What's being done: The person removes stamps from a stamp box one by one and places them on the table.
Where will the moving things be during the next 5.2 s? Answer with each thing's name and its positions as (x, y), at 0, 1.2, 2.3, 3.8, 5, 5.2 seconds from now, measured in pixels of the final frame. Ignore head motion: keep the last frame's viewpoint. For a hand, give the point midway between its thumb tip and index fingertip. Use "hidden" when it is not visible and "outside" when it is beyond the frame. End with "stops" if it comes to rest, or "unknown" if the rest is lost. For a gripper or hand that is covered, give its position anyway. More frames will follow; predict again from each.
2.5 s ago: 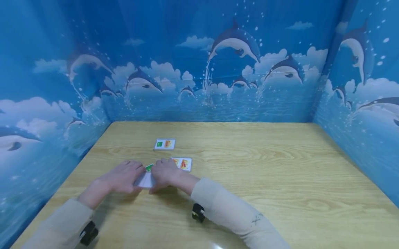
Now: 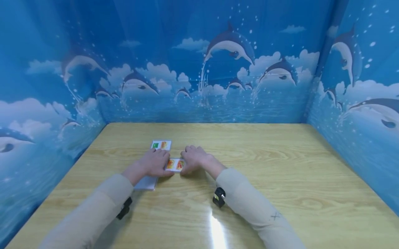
clear plastic box lid: (175, 165) (174, 165) (175, 165) (181, 163) (184, 184) (184, 186)
right hand: (181, 165) (180, 168) (180, 167) (187, 163) (189, 183) (190, 185)

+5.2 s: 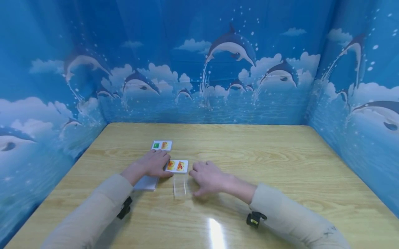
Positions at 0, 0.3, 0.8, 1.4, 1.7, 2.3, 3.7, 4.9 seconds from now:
right hand: (191, 185) (190, 192) (190, 194) (188, 173) (188, 163) (188, 152) (182, 165) (185, 163)

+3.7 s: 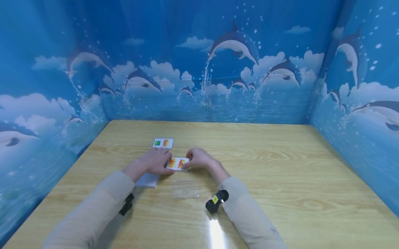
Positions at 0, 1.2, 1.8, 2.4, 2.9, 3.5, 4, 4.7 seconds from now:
orange and red stamp: (182, 163) (184, 162) (186, 159) (195, 154) (202, 160) (204, 162) (204, 162) (198, 153)
right hand: (183, 163) (186, 161) (191, 157) (200, 153) (206, 158) (208, 159) (208, 160) (204, 152)

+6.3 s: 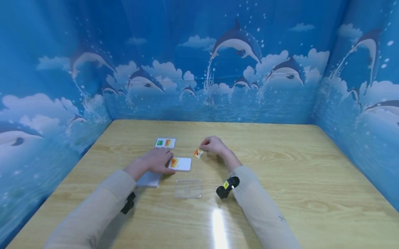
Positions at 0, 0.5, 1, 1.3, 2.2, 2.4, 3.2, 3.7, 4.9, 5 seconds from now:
orange and yellow stamp: (175, 163) (175, 163) (175, 163) (175, 163) (176, 162) (176, 161) (177, 160) (180, 155) (187, 152) (187, 152)
right hand: (200, 148) (186, 152) (177, 158) (176, 160) (176, 161) (177, 161) (180, 159) (183, 154) (193, 152) (192, 152)

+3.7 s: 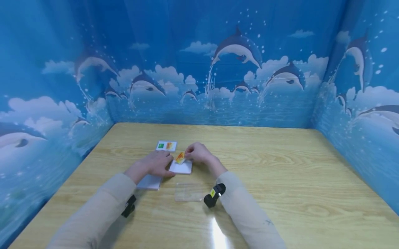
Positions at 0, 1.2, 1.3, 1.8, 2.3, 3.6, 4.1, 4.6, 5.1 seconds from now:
orange and yellow stamp: (181, 158) (188, 155) stops
left hand: (174, 167) (173, 167) (174, 167) (174, 167) (174, 167) (176, 165) (181, 180) (184, 189) (185, 191)
right hand: (184, 157) (194, 155) (194, 155) (193, 155) (194, 152) (198, 164) (197, 180) (194, 191) (193, 191)

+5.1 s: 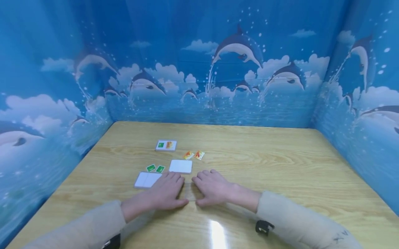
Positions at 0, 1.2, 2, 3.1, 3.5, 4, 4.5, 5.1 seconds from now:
clear plastic box lid: (189, 192) (185, 178) (181, 168) (180, 166) stops
left hand: (185, 191) (183, 177) (178, 168) stops
right hand: (193, 191) (193, 178) (189, 170) (186, 166) stops

